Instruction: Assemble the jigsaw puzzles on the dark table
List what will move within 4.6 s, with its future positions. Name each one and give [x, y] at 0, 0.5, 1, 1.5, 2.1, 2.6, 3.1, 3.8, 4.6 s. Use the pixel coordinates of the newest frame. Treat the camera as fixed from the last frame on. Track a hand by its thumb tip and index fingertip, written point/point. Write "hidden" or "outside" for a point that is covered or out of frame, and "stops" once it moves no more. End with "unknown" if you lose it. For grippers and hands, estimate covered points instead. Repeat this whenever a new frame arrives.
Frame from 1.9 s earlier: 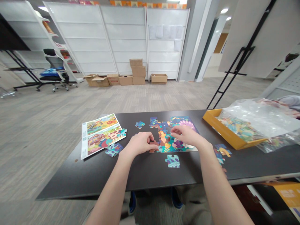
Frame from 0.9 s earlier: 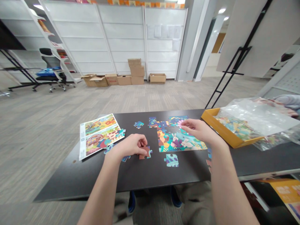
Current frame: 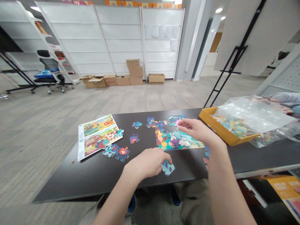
light blue leaf-patterned puzzle piece: [168, 167] [169, 170] [159, 160] [152, 149] [151, 147] [151, 146] [151, 146] [150, 145] [147, 144]
left hand: [161, 167]/[170, 164] [169, 179]/[168, 165] [157, 167]/[159, 155] [151, 155]/[151, 147] [151, 152]/[151, 144] [149, 152]/[149, 142] [147, 152]/[147, 144] [148, 149]/[150, 139] [149, 149]/[149, 138]
right hand: [178, 128]/[177, 128] [178, 129]/[177, 129] [178, 129]/[177, 129] [178, 129]/[177, 129] [178, 129]/[177, 129] [178, 129]/[177, 130] [178, 130]/[177, 130] [178, 130]/[177, 130] [197, 112]/[197, 112]

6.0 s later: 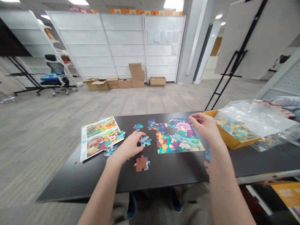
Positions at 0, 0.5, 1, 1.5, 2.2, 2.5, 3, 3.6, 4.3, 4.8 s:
light blue leaf-patterned puzzle piece: [145, 141] [146, 142] [146, 142] [145, 145] [147, 147] [146, 146] [146, 147] [143, 148] [139, 150] [139, 150]
left hand: [141, 146]/[146, 137] [141, 145]/[148, 137] [143, 145]/[146, 138] [145, 148]/[145, 140] [149, 147]/[145, 144] [147, 149]/[144, 142] [143, 152]/[142, 145] [139, 154]/[139, 146] [129, 145]/[130, 140] [109, 156]/[113, 149]
right hand: [190, 118]/[189, 119] [190, 119]/[189, 120] [192, 118]/[191, 119] [186, 121]/[185, 122] [197, 113]/[197, 112] [194, 113]/[195, 113] [191, 114]/[191, 115] [190, 116]/[189, 117] [188, 116]/[188, 118] [187, 117]/[187, 118]

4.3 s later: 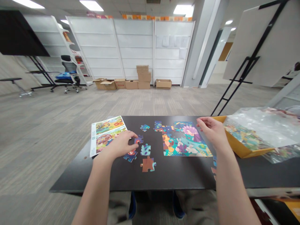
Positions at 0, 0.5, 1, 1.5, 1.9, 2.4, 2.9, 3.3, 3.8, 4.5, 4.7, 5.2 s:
purple puzzle piece with a red patch: [139, 139] [139, 139] [139, 139] [138, 137] [150, 139] [177, 127] [189, 125] [184, 127] [203, 121] [189, 122] [187, 122] [176, 127]
left hand: [136, 145]/[137, 140] [117, 154]/[120, 148] [138, 142]/[141, 135] [138, 140]/[140, 132] [147, 133]/[147, 130] [169, 129]/[170, 127] [163, 142]/[165, 141] [161, 143]/[165, 145] [150, 141]/[152, 139] [140, 145]/[144, 145] [126, 147]/[129, 144] [127, 159]/[131, 150]
right hand: [196, 120]/[196, 122] [195, 121]/[195, 122] [194, 122]/[194, 123] [193, 123]/[192, 124] [183, 127]/[182, 128] [183, 128]/[182, 126] [194, 125]/[193, 124] [188, 127]/[189, 126] [205, 122]/[206, 120] [193, 121]/[194, 120] [192, 122]/[193, 121] [180, 126]/[181, 124]

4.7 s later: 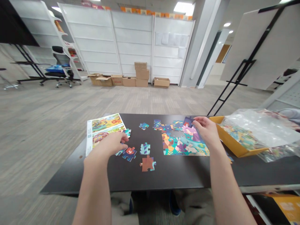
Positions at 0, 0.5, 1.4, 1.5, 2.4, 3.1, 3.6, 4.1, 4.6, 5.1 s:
purple puzzle piece with a red patch: [188, 122] [177, 126] [180, 126] [179, 126] [183, 125] [187, 124] [187, 125] [187, 125] [183, 124] [181, 125]
dark blue puzzle piece with a red figure: [130, 153] [129, 153] [157, 136] [158, 134] [153, 133] [173, 129] [175, 131] [176, 132] [184, 132] [183, 133]
left hand: [125, 146]/[128, 143] [126, 159]/[130, 149] [154, 135]/[154, 133] [155, 134]/[155, 132] [151, 132]/[149, 130] [168, 129]/[169, 128] [169, 131]/[172, 129] [169, 131]/[172, 130] [180, 133]/[179, 132] [178, 135]/[178, 134]
right hand: [193, 122]/[193, 120] [181, 125]/[181, 123] [185, 124]/[184, 123] [185, 125]/[184, 124] [188, 124]/[187, 123] [193, 123]/[192, 123] [193, 123]/[192, 123] [192, 123]/[191, 123] [189, 123]/[188, 123] [185, 124]/[185, 124]

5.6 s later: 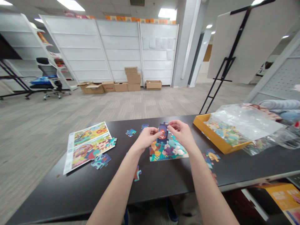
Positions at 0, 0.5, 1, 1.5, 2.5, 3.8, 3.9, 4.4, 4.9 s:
purple puzzle piece with a red patch: [163, 128] [161, 126] [144, 128] [137, 136] [136, 141] stops
dark blue puzzle piece with a red figure: [162, 137] [160, 135] [143, 137] [135, 144] [136, 148] stops
blue and teal puzzle piece: [131, 133] [131, 133] [131, 133] [131, 133] [131, 133] [125, 135] [123, 137] [122, 143] [121, 147]
left hand: [166, 133]/[161, 136] [162, 131]/[159, 133] [143, 132]/[143, 135] [137, 139]/[134, 142] [133, 143]/[129, 147] [124, 138]/[121, 136] [123, 140]/[120, 137] [120, 147]/[120, 141] [120, 151]/[121, 143]
right hand: [167, 127]/[168, 126] [164, 131]/[166, 135] [162, 133]/[162, 136] [164, 132]/[165, 135] [164, 134]/[165, 137] stops

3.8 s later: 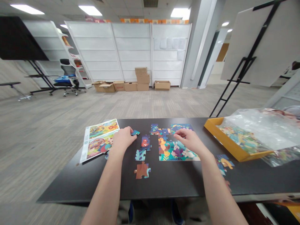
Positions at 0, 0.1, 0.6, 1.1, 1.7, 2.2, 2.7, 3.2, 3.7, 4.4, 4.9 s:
light blue leaf-patterned puzzle piece: [141, 155] [141, 155] [141, 155] [141, 155] [141, 156] [140, 161] [139, 155] [138, 155] [140, 156] [141, 155] [140, 161]
dark blue puzzle piece with a red figure: [146, 146] [146, 146] [146, 146] [146, 146] [146, 146] [141, 146] stops
blue and teal puzzle piece: [135, 133] [134, 135] [133, 140] [131, 144] [130, 153] [127, 154] [123, 154] stops
left hand: [134, 135]/[131, 134] [133, 137]/[131, 135] [131, 144]/[131, 138] [131, 148]/[132, 140] [139, 162]/[139, 152] [138, 168]/[138, 156] [137, 161]/[138, 151] [136, 162]/[138, 150] [139, 161]/[141, 152] [140, 161]/[142, 151] [137, 167]/[140, 157]
right hand: [175, 136]/[175, 138] [175, 135]/[175, 138] [175, 135]/[175, 138] [176, 135]/[177, 138] [155, 148]/[154, 149] [147, 150]/[146, 150] [149, 149]/[147, 149] [144, 153]/[140, 149] [146, 153]/[143, 149] [147, 153]/[144, 151] [145, 156]/[143, 152]

